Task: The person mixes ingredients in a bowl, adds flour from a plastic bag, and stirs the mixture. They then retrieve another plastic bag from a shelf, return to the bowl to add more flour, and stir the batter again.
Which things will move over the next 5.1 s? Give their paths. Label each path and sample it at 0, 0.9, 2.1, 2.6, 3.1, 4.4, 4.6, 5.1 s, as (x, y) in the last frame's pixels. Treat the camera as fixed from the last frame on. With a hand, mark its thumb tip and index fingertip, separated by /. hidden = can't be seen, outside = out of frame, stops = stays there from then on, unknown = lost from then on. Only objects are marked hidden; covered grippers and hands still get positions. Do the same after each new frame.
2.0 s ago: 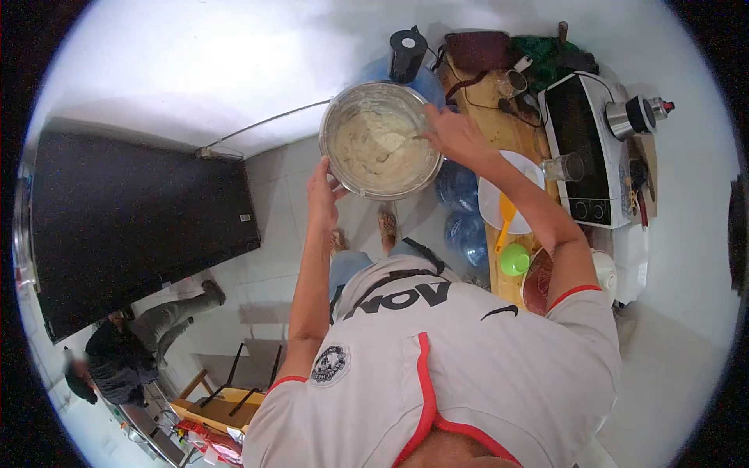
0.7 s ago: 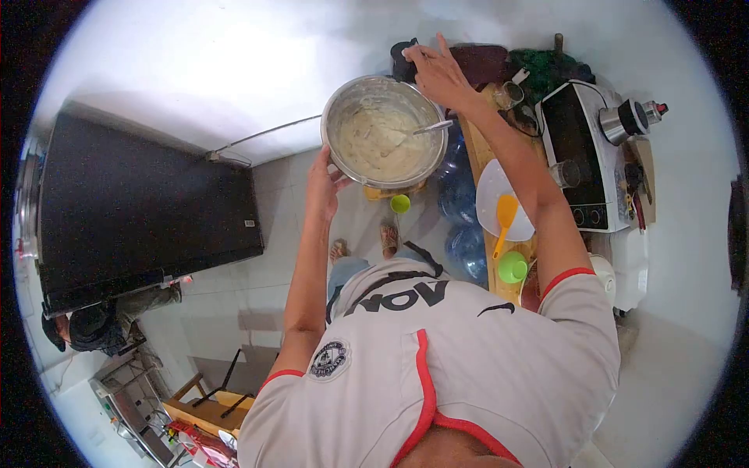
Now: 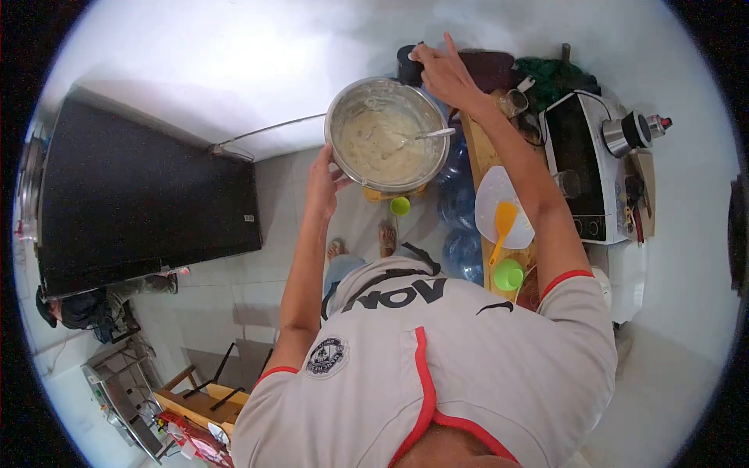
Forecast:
steel mixing bowl of batter: (387, 135) (386, 140) (369, 321) (341, 466) outside outside outside outside
metal spoon: (420, 137) (420, 137) (375, 330) (343, 459) outside outside outside outside
left hand: (327, 146)/(343, 146) (329, 151)/(344, 152) (346, 282)/(352, 279) (362, 464)/(360, 456) outside outside outside outside
right hand: (430, 68)/(418, 53) (427, 72)/(416, 56) (363, 349)/(372, 344) outside outside outside outside outside

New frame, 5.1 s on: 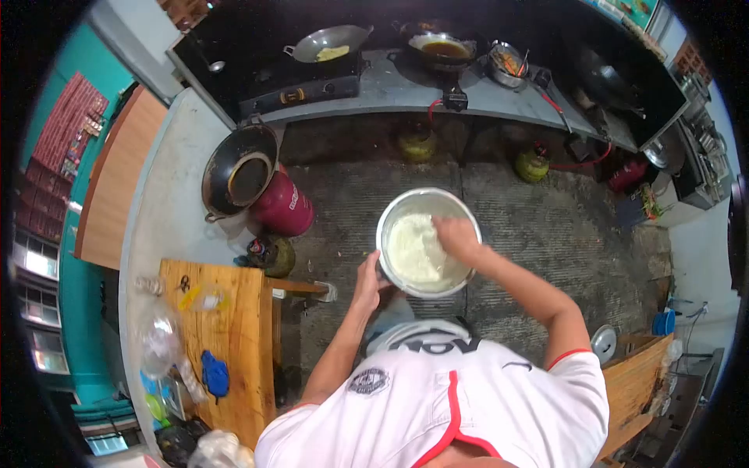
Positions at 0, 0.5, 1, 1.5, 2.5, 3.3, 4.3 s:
steel mixing bowl of batter: (428, 242) (413, 114) (389, 74) (353, 107) (315, 156) (296, 181) (227, 340)
metal spoon: (436, 244) (417, 144) (402, 108) (333, 158) stops
left hand: (374, 250)/(386, 250) (372, 114)/(382, 122) (360, 80)/(368, 87) (335, 131)/(339, 133) (309, 187)/(314, 189) (301, 216)/(307, 212) (238, 382)/(243, 372)
right hand: (444, 236)/(442, 228) (422, 112)/(417, 106) (408, 71)/(401, 70) (363, 67)/(370, 71) (331, 90)/(336, 99) (289, 126)/(294, 134) (184, 294)/(181, 288)

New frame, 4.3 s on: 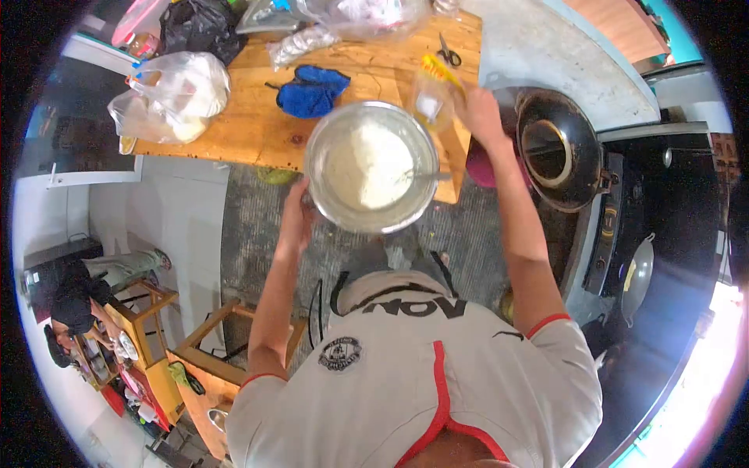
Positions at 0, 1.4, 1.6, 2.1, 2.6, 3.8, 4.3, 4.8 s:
steel mixing bowl of batter: (371, 167) (394, 135) (393, 137) (404, 131) (406, 143) stops
metal spoon: (421, 177) (414, 114) (407, 135) (420, 106) (416, 139) (432, 133) (397, 139) hidden
yellow and clear cooking oil pouch: (435, 91) (434, 59) stops
left hand: (304, 180)/(320, 177) (337, 146)/(346, 144) (336, 146)/(344, 143) (353, 121)/(361, 125) (349, 147)/(361, 148) (347, 202)/(355, 202) (235, 246)/(244, 245) (143, 262)/(150, 260)
right hand: (447, 90)/(455, 82) (429, 123)/(430, 118) (430, 133)/(425, 128) (448, 112)/(439, 106) (421, 143)/(423, 136) (469, 138)/(459, 123) (319, 124)/(327, 105) (297, 90)/(308, 88)

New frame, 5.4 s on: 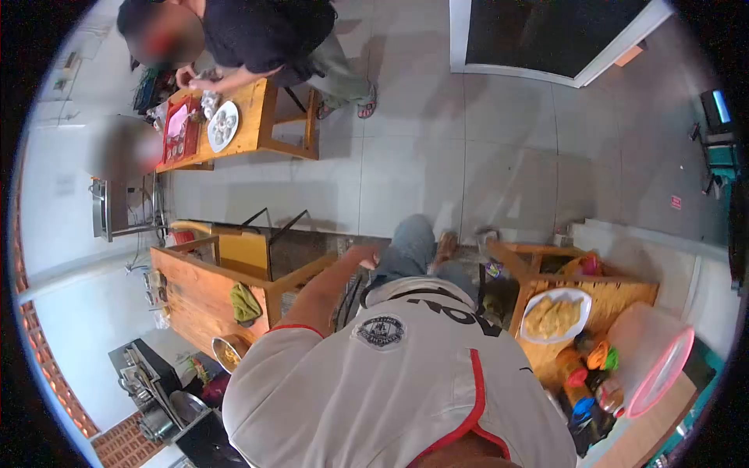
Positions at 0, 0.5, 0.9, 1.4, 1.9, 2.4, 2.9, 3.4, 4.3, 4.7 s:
left hand: (376, 261)/(373, 253) (401, 75)/(401, 83) (385, 13)/(379, 17) outside (288, 10)/(287, 15) (232, 11)/(233, 11) (232, 19)/(231, 19) (236, 14)/(235, 17) stops
right hand: (527, 317)/(524, 323) (535, 150)/(535, 160) (504, 32)/(507, 38) outside outside outside (236, 6)/(242, 2) (235, 3)/(237, 2) (232, 13)/(231, 14) (227, 5)/(227, 3)

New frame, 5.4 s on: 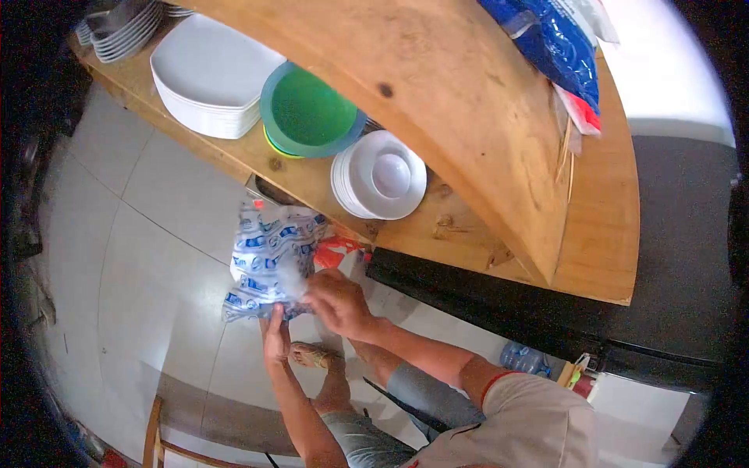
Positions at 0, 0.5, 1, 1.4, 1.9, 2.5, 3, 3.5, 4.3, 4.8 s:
blue and white pack of plastic bags: (272, 260) (268, 294) (288, 292) (252, 228) (269, 195) (269, 195) hidden hidden hidden hidden
clear plastic bag: (293, 278) (300, 303) (299, 344) (335, 441) (405, 447) (525, 445) (558, 426) (564, 437) outside outside
left hand: (270, 306)/(271, 294) (241, 333)/(258, 307) (257, 322)/(270, 308) (224, 260)/(236, 246) (320, 308)/(321, 301) outside/(524, 467) (564, 417)/(558, 416) (568, 433)/(569, 424) outside outside
right hand: (304, 296)/(304, 289) (308, 318)/(313, 316) (325, 383)/(340, 379) (404, 437)/(392, 432) (453, 403)/(447, 391) (540, 408)/(534, 402) (564, 428)/(559, 426) (565, 441)/(558, 444) outside outside

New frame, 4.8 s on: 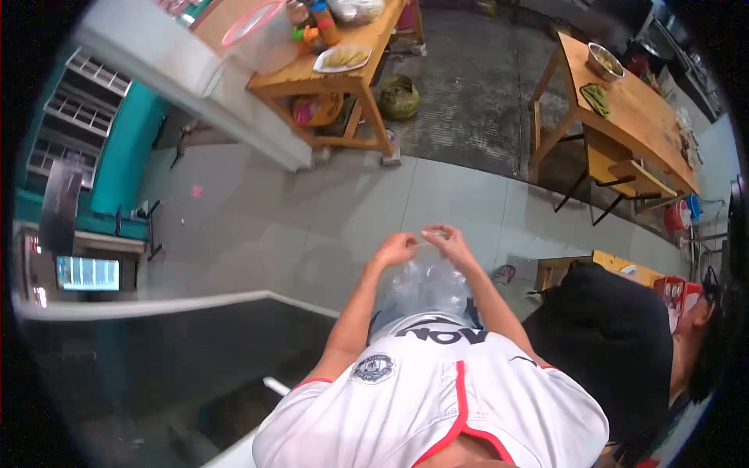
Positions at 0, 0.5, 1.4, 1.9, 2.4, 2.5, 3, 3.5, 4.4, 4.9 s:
clear plastic bag: (426, 278) (476, 113) outside outside outside outside outside outside outside outside
left hand: (419, 254)/(416, 237) (443, 100)/(446, 105) outside outside outside outside outside outside outside outside
right hand: (427, 237)/(430, 232) (503, 102)/(497, 99) outside outside outside outside outside outside outside outside

